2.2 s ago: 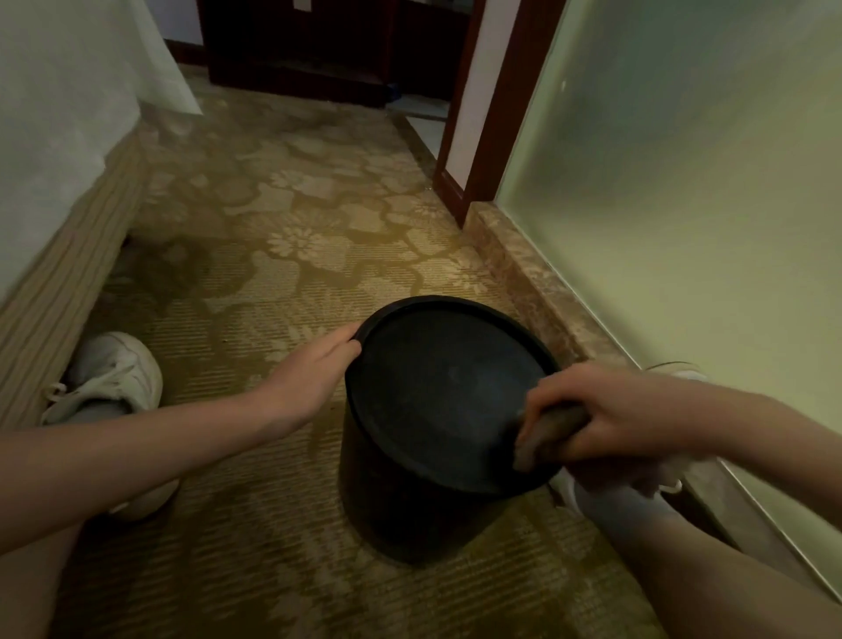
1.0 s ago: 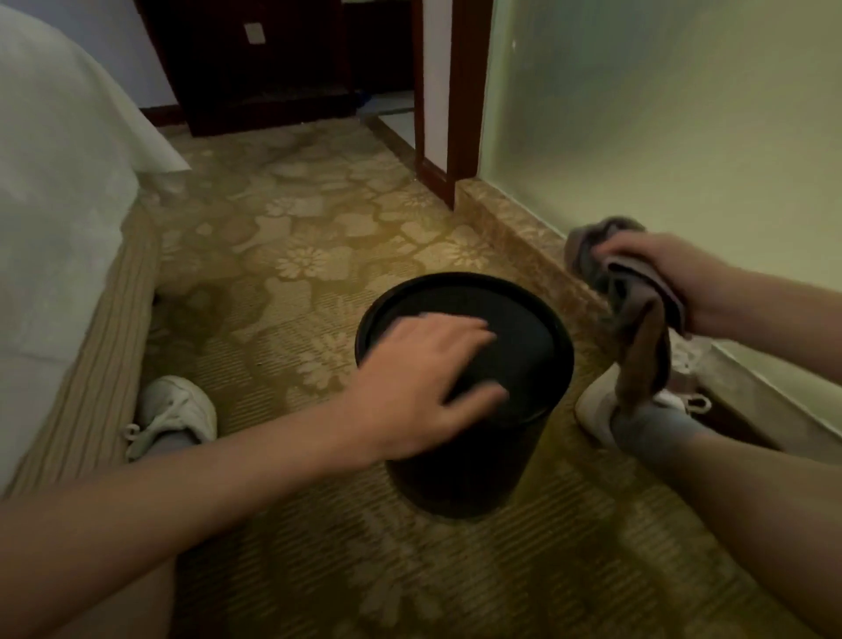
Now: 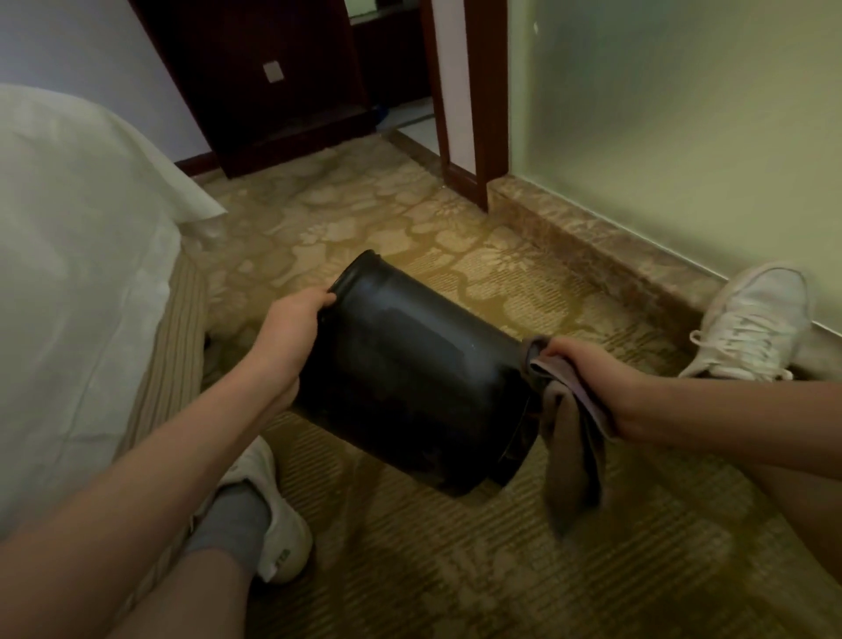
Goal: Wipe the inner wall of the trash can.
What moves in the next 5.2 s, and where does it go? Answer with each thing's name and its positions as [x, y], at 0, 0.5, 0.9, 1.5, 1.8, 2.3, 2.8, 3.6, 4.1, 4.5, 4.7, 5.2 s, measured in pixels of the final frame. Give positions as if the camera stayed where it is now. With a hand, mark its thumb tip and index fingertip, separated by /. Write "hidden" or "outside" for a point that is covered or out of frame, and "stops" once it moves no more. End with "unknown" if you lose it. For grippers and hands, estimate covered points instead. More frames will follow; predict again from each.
black trash can with silver rim: [414, 375] [503, 400] [509, 417] [519, 428] [526, 435] [527, 448] [529, 453] [523, 426] [542, 437] [546, 441] [552, 448] [554, 462]
gray-brown cleaning cloth: [568, 422] [617, 361] [558, 366] [638, 400] [484, 400] [647, 401] [519, 421] [657, 374] [583, 371] [600, 420] [665, 403] [604, 422]
left hand: [334, 294]/[356, 288] [391, 384]/[417, 388] [400, 379]/[403, 416] [403, 403]/[422, 448] [420, 421]/[433, 451] [420, 428]/[416, 486] [421, 426]/[408, 483] [418, 403]/[407, 462] [463, 492]/[431, 529] [466, 501]/[441, 545] [474, 517]/[451, 560] [483, 559]/[475, 566]
right hand: [534, 348]/[533, 379] [588, 290]/[582, 307] [515, 320]/[519, 296] [619, 354]/[622, 344] [415, 389]/[416, 368] [610, 326]/[617, 330] [478, 364]/[481, 350] [625, 292]/[612, 302] [553, 309]/[560, 308] [562, 356]/[571, 354] [637, 322]/[642, 330] [564, 334]/[571, 341]

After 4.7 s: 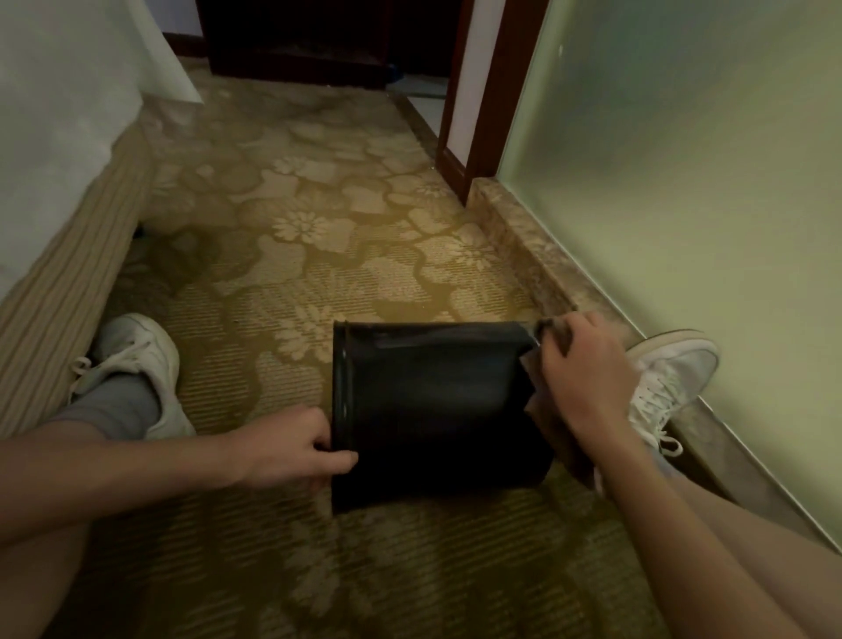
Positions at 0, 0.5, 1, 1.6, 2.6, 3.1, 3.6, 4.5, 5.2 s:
black trash can with silver rim: [450, 411] [448, 424] [447, 440] [438, 441] [446, 437] [406, 369] [419, 386] [419, 402] [423, 413]
gray-brown cleaning cloth: [553, 399] [500, 403] [543, 402] [498, 394] [550, 395] [509, 375] [382, 391] [503, 386] [392, 388]
left hand: [363, 451]/[330, 483] [360, 487]/[350, 495] [372, 411]/[335, 434] [366, 397]/[326, 402] [364, 404]/[309, 414] [337, 419]/[305, 426] [333, 463]/[320, 462] [338, 496]/[349, 460] [334, 408]/[301, 423]
right hand: [553, 326]/[555, 335] [493, 320]/[497, 329] [537, 316]/[541, 333] [486, 322]/[490, 325] [541, 314]/[541, 322] [526, 307]/[522, 318] [317, 351]/[330, 345] [481, 309]/[490, 314] [340, 316]/[349, 320]

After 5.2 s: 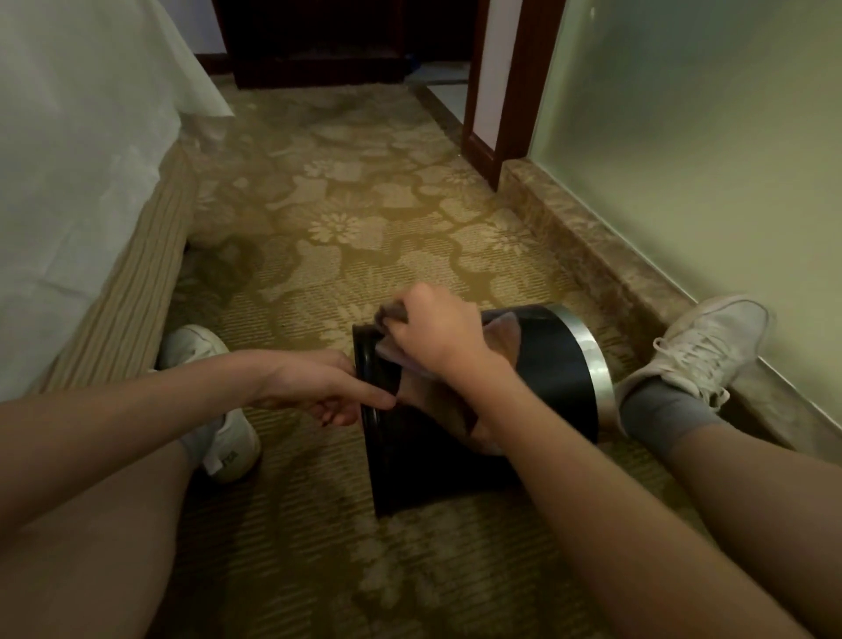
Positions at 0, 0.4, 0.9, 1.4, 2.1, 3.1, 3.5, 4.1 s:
black trash can with silver rim: [484, 406] [490, 433] [482, 408] [477, 387] [489, 400] [493, 419] [487, 378] [477, 371]
gray-brown cleaning cloth: [447, 382] [644, 453] [632, 392] [604, 352] [596, 355] [609, 363] [603, 355] [461, 394]
left hand: [396, 405]/[364, 421] [401, 478]/[389, 481] [391, 436]/[370, 439] [399, 452]/[409, 416] [410, 495]/[409, 467] [405, 405]/[369, 422] [410, 400]/[374, 412] [418, 434]/[403, 439]
right hand: [390, 313]/[399, 316] [647, 368]/[640, 374] [570, 304]/[559, 313] [611, 282]/[609, 302] [554, 303]/[567, 305] [561, 305]/[571, 310] [569, 293]/[575, 301] [408, 372]/[416, 359]

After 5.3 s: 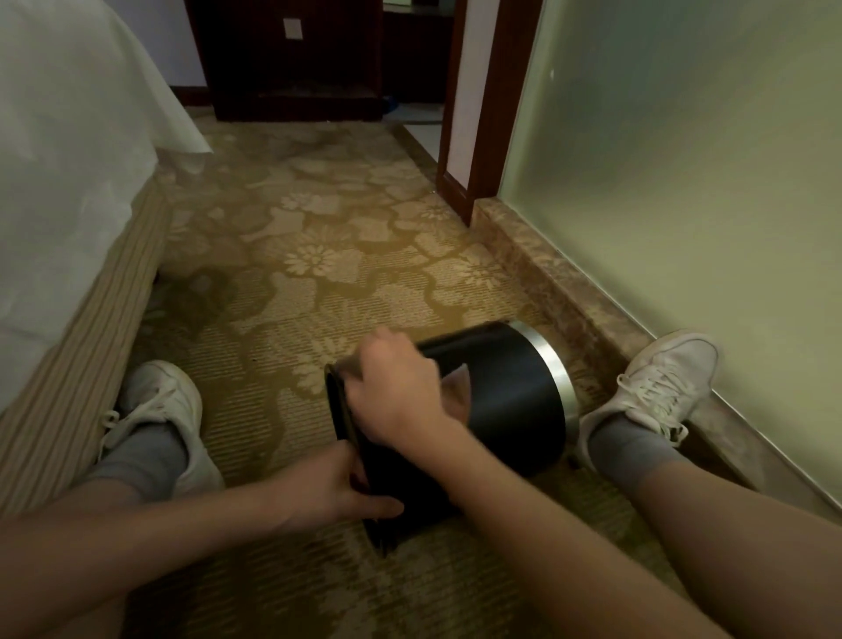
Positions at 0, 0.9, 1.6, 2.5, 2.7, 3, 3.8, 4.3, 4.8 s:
black trash can with silver rim: [451, 424] [441, 410] [436, 408] [444, 420] [445, 422] [437, 406] [433, 411] [433, 419] [440, 426]
gray-brown cleaning cloth: [414, 398] [547, 390] [488, 414] [573, 395] [569, 404] [542, 393] [462, 425] [548, 398] [528, 413]
left hand: [408, 509]/[384, 505] [386, 415]/[340, 438] [379, 466]/[352, 481] [392, 451]/[356, 483] [383, 413]/[334, 436] [377, 406]/[351, 439] [367, 473]/[357, 467] [364, 466]/[348, 494] [353, 387]/[345, 403]
right hand: [373, 357]/[387, 351] [526, 320]/[529, 323] [479, 339]/[489, 345] [524, 329]/[524, 334] [525, 335]/[526, 341] [530, 311]/[532, 314] [435, 352]/[446, 354] [516, 332]/[518, 338] [483, 340]/[496, 338]

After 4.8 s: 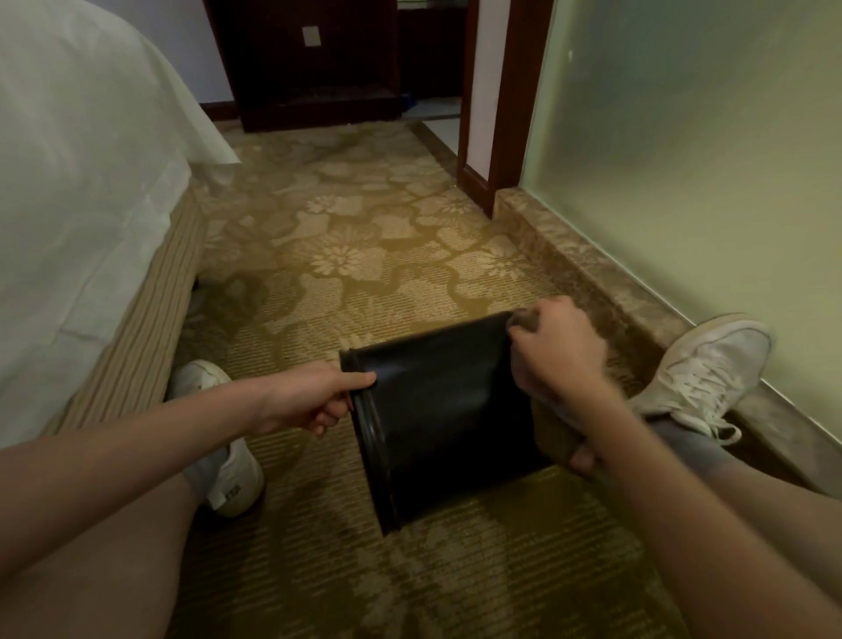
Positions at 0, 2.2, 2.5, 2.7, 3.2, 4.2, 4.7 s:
black trash can with silver rim: [463, 415] hidden [450, 389] [450, 389] [446, 391] [452, 409] [478, 401]
gray-brown cleaning cloth: [553, 402] hidden hidden [636, 341] [529, 372] [547, 366] [541, 331]

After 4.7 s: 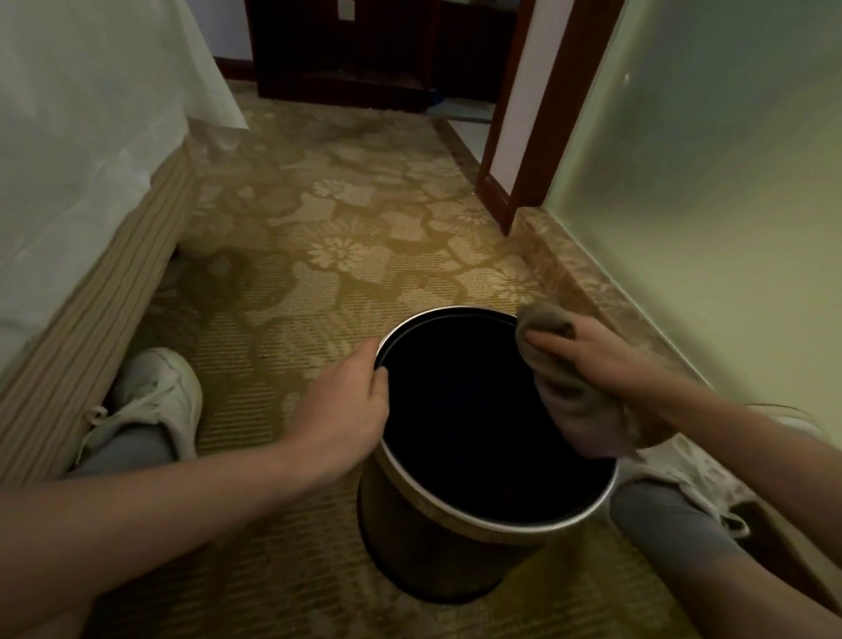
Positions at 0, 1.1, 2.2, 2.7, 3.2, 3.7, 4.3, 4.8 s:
black trash can with silver rim: [480, 451] [464, 481] [483, 507] [503, 514] [489, 504] [475, 503] [489, 508] [466, 498]
gray-brown cleaning cloth: [572, 389] [602, 468] [608, 483] [558, 405] [567, 411] [604, 478] [469, 366] [747, 579]
left hand: [385, 359]/[399, 345] [389, 372]/[384, 372] [403, 403]/[393, 424] [410, 380]/[392, 417] [472, 344]/[422, 356] [407, 368]/[399, 390] [409, 358]/[397, 384] [413, 359]/[400, 354]
right hand: [525, 340]/[521, 345] [573, 400]/[571, 404] [597, 402]/[589, 418] [496, 359]/[489, 365] [528, 361]/[522, 362] [600, 411]/[591, 405] [436, 345]/[434, 350] [780, 485]/[757, 484]

